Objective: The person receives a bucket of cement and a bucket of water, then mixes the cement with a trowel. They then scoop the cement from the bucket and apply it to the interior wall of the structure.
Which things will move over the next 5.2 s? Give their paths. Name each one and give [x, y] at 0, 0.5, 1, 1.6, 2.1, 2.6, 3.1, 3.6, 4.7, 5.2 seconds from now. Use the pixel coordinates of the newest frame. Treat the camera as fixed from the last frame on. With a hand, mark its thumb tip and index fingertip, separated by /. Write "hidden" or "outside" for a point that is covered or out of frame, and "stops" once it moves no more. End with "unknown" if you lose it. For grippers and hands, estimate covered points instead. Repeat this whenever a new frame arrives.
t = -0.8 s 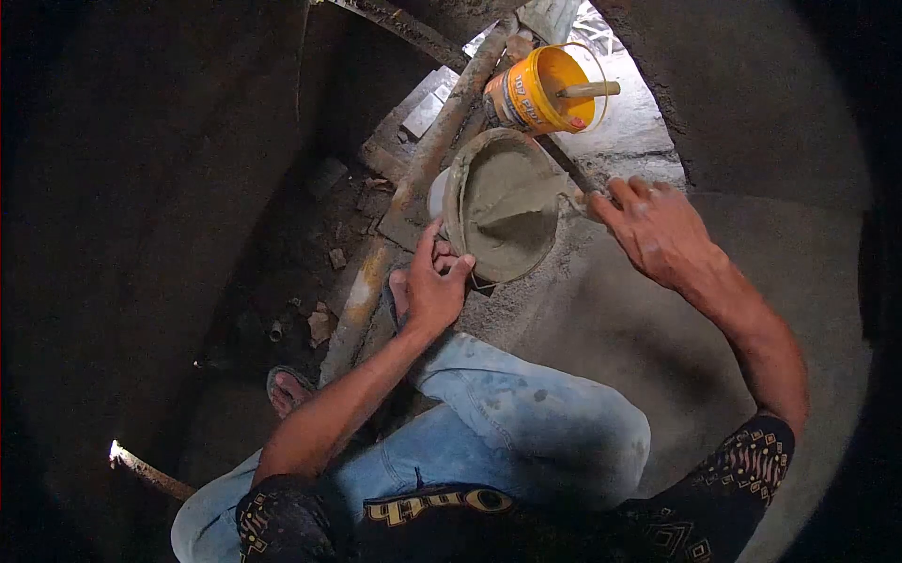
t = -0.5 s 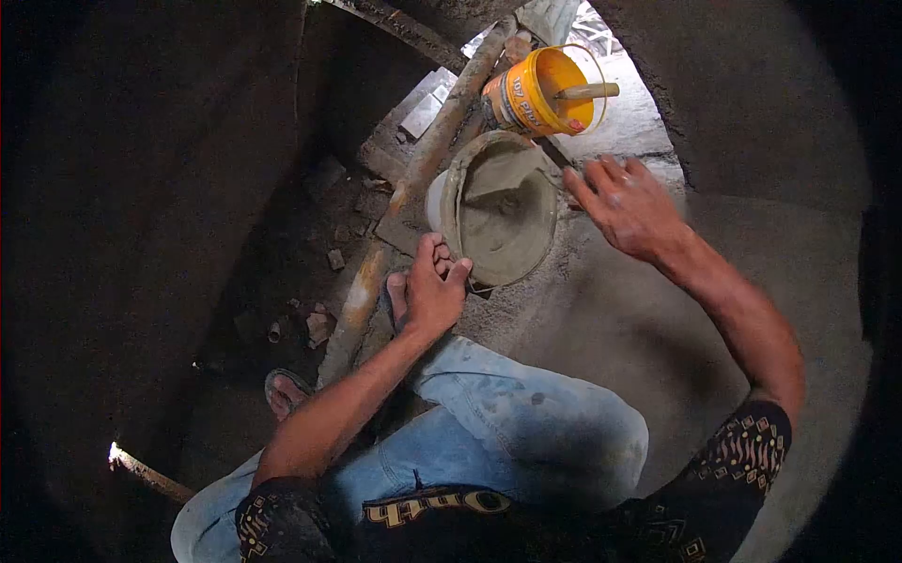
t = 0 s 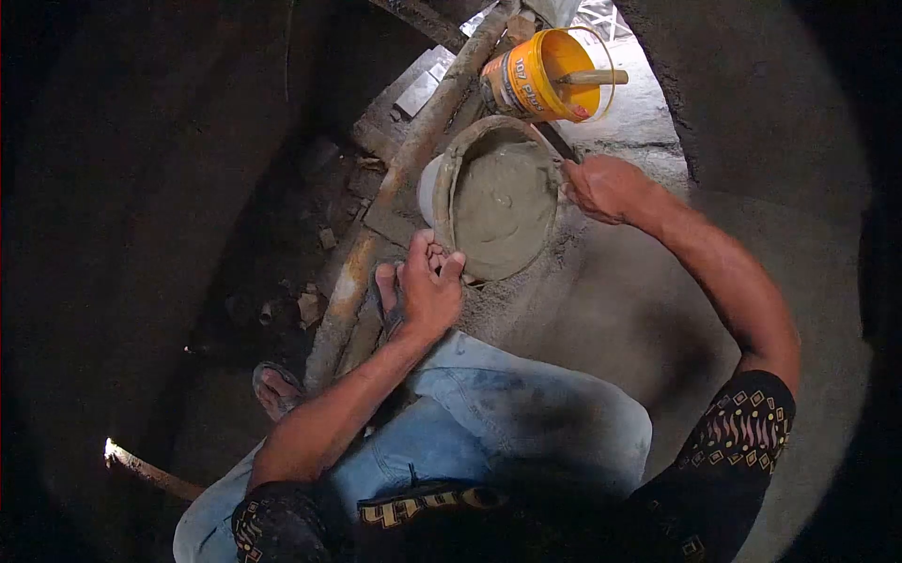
wooden-handled trowel: [561, 166] [549, 238] [515, 252] [557, 231] [556, 208] [526, 185] [542, 156] [553, 179] [528, 237] [519, 242]
right hand: [569, 189]/[577, 174] [555, 234]/[569, 248] [524, 276]/[515, 269] [603, 246]/[569, 250] [570, 225]/[576, 220] [569, 221]/[544, 190] [596, 186]/[567, 156] [572, 200]/[570, 183] [552, 259]/[536, 237] [537, 264]/[522, 245]

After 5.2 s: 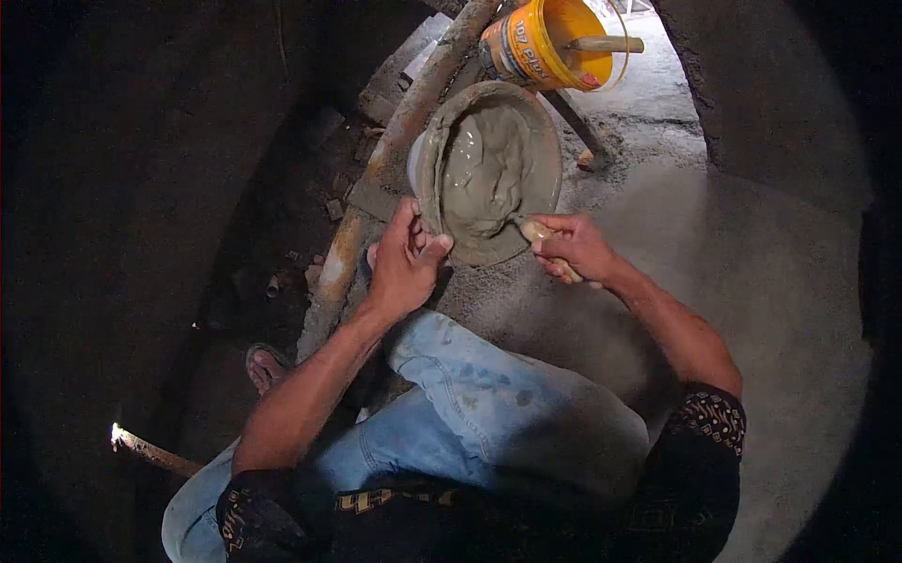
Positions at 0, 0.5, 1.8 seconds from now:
wooden-handled trowel: [519, 221] [511, 226] [517, 192]
right hand: [537, 247]/[522, 224] [539, 242]/[512, 232] [530, 208]/[525, 185]

